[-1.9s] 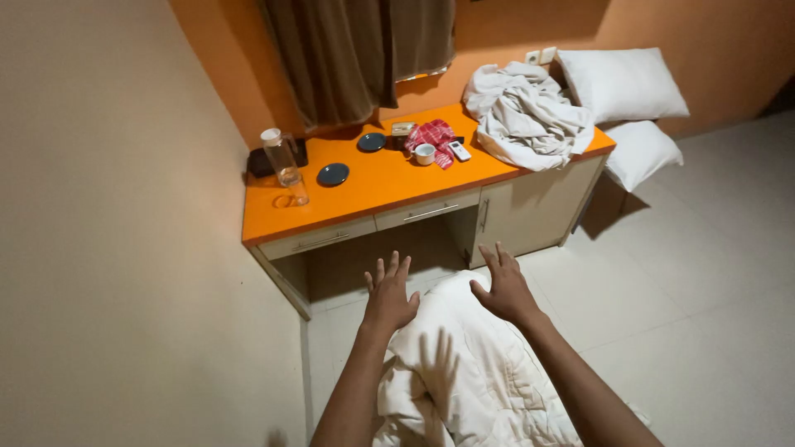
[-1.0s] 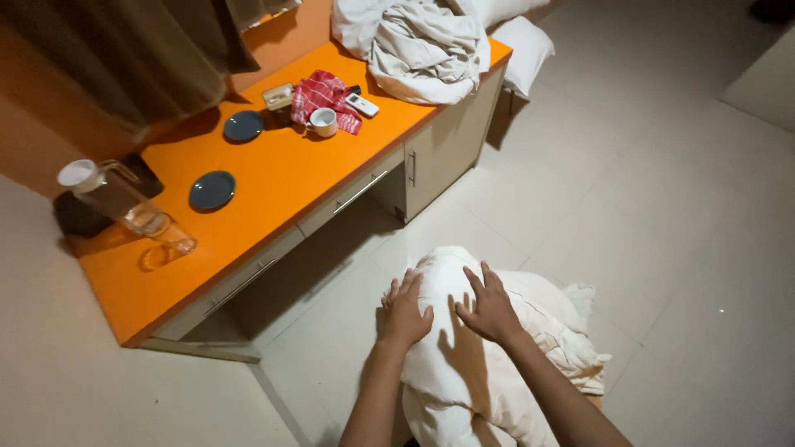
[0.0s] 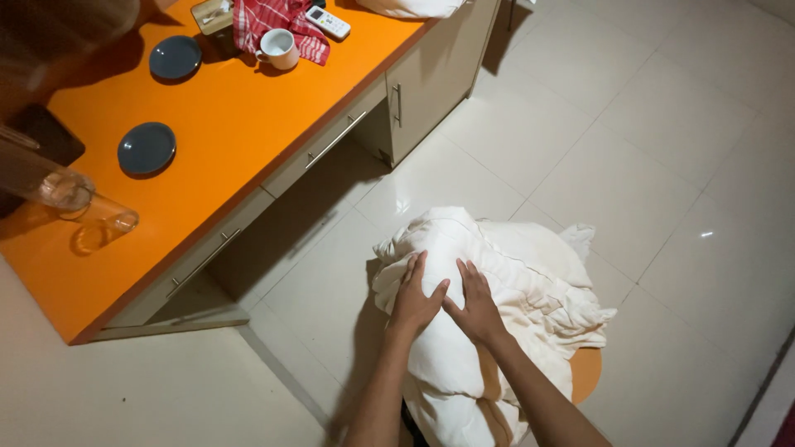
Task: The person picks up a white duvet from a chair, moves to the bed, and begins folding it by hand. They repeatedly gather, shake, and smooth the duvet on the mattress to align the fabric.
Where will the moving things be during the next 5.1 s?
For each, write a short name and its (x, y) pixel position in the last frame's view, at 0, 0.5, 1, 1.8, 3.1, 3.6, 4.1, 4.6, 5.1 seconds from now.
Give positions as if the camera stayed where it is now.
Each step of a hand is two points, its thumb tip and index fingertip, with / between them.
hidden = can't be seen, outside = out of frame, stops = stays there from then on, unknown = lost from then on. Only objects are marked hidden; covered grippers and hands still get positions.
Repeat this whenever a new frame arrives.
left hand: (447, 282)/(422, 250) (458, 268)/(426, 243) (462, 265)/(435, 243) (456, 255)/(424, 224) (439, 226)/(436, 218) (421, 256)/(419, 244) (420, 285)/(413, 259) (432, 286)/(418, 243) (446, 293)/(434, 248)
right hand: (442, 300)/(461, 260) (453, 299)/(467, 267) (459, 315)/(474, 270) (441, 302)/(464, 271) (411, 290)/(443, 265) (435, 323)/(437, 296) (449, 356)/(445, 321) (420, 354)/(434, 298) (441, 359)/(449, 302)

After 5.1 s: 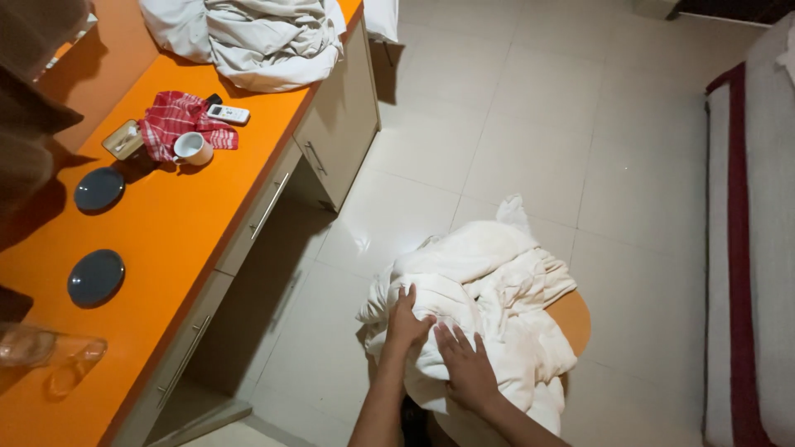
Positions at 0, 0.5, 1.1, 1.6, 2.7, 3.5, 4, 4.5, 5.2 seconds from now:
left hand: (435, 319)/(410, 284) (451, 307)/(426, 272) (487, 319)/(468, 283) (521, 323)/(498, 281) (538, 328)/(519, 281) (576, 352)/(580, 305) (585, 361)/(591, 317) (495, 273)/(501, 235) (298, 120)/(281, 79)
right hand: (451, 381)/(438, 327) (459, 381)/(449, 326) (511, 388)/(495, 338) (502, 350)/(542, 311) (551, 342)/(587, 319) (635, 414)/(696, 440) (655, 415)/(713, 444) (610, 355)/(640, 334) (374, 103)/(382, 72)

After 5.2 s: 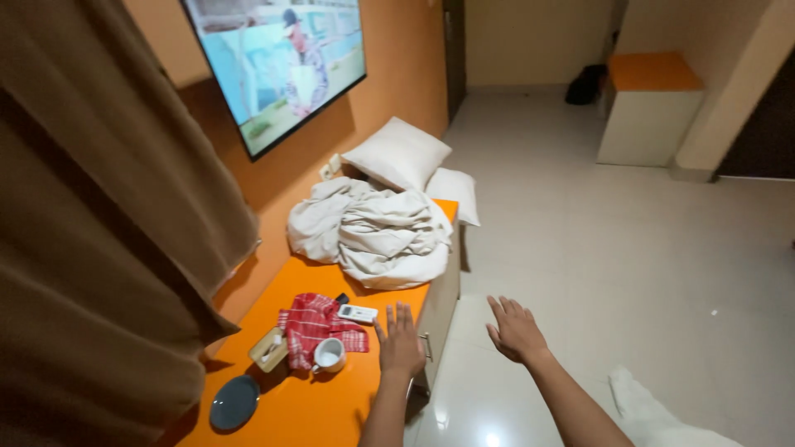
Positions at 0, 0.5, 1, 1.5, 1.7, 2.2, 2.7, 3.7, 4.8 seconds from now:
left hand: (417, 341)/(404, 305) (379, 275)/(361, 244) (386, 253)/(364, 226) (407, 237)/(388, 211) (413, 226)/(396, 202) (419, 202)/(401, 180) (423, 182)/(405, 164) (388, 154)/(369, 141) (379, 143)/(358, 134)
right hand: (489, 324)/(493, 296) (429, 247)/(428, 222) (425, 206)/(419, 186) (440, 202)/(436, 182) (437, 202)/(434, 183) (441, 180)/(437, 165) (440, 157)/(433, 144) (411, 132)/(401, 119) (399, 116)/(385, 106)

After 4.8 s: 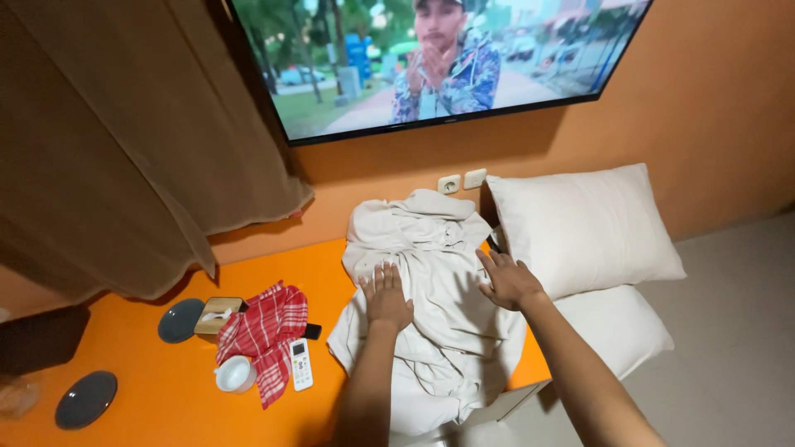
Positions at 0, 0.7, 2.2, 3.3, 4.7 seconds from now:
crumpled white sheet: (429, 304) (429, 304) (424, 273) (413, 288) (411, 295)
left hand: (409, 302)/(390, 265) (428, 277)/(400, 250) (416, 261)/(371, 250) (401, 283)/(374, 261) (407, 302)/(392, 278)
right hand: (480, 286)/(480, 250) (473, 244)/(461, 214) (409, 244)/(380, 217) (414, 244)/(379, 233) (421, 259)/(393, 256)

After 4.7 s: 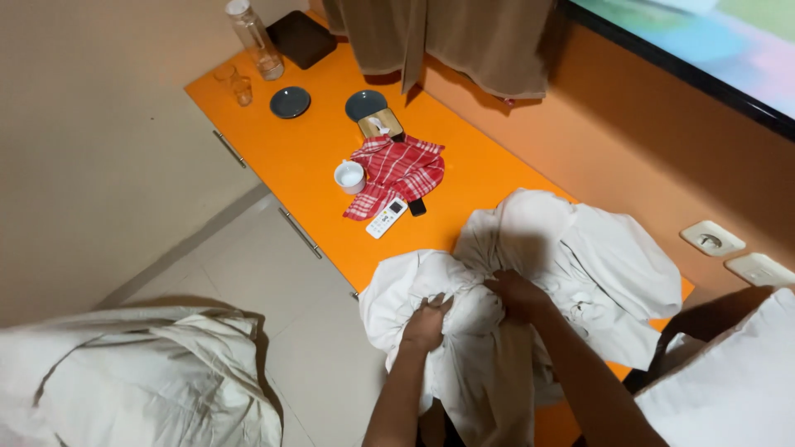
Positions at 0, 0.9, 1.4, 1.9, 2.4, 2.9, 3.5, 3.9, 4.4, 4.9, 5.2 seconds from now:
crumpled white sheet: (497, 310) (428, 367) (341, 425) outside outside outside outside outside outside outside outside
left hand: (434, 333)/(451, 298) (369, 399)/(378, 352) outside/(286, 413) outside outside outside outside outside outside outside outside
right hand: (502, 317)/(482, 280) (440, 357)/(413, 341) (333, 422)/(314, 409) outside outside outside outside outside outside outside outside

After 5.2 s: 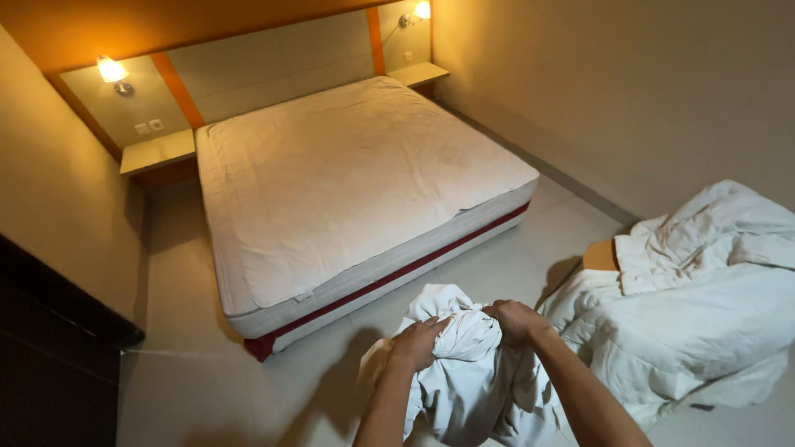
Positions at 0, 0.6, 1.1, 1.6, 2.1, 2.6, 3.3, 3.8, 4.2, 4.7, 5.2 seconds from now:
crumpled white sheet: (460, 363) (450, 314) (412, 273) (399, 250) (400, 236) (385, 207) (382, 175) (386, 162) (382, 153) (374, 138) (376, 116)
left hand: (428, 350)/(449, 319) (423, 313)/(437, 279) (389, 265)/(404, 242) (378, 245)/(392, 221) (378, 228)/(390, 210) (364, 199)/(376, 182) (364, 164)/(373, 149) (368, 151)/(376, 141) (363, 143)/(371, 132) (355, 129)/(363, 119) (358, 105)/(366, 96)
right hand: (509, 339)/(480, 313) (490, 289)/(464, 274) (452, 251)/(430, 239) (437, 231)/(418, 218) (436, 212)/(412, 199) (419, 185)/(401, 176) (412, 152)/(397, 142) (413, 138)/(398, 127) (407, 132)/(394, 123) (396, 115)/(386, 107) (396, 96)/(389, 90)

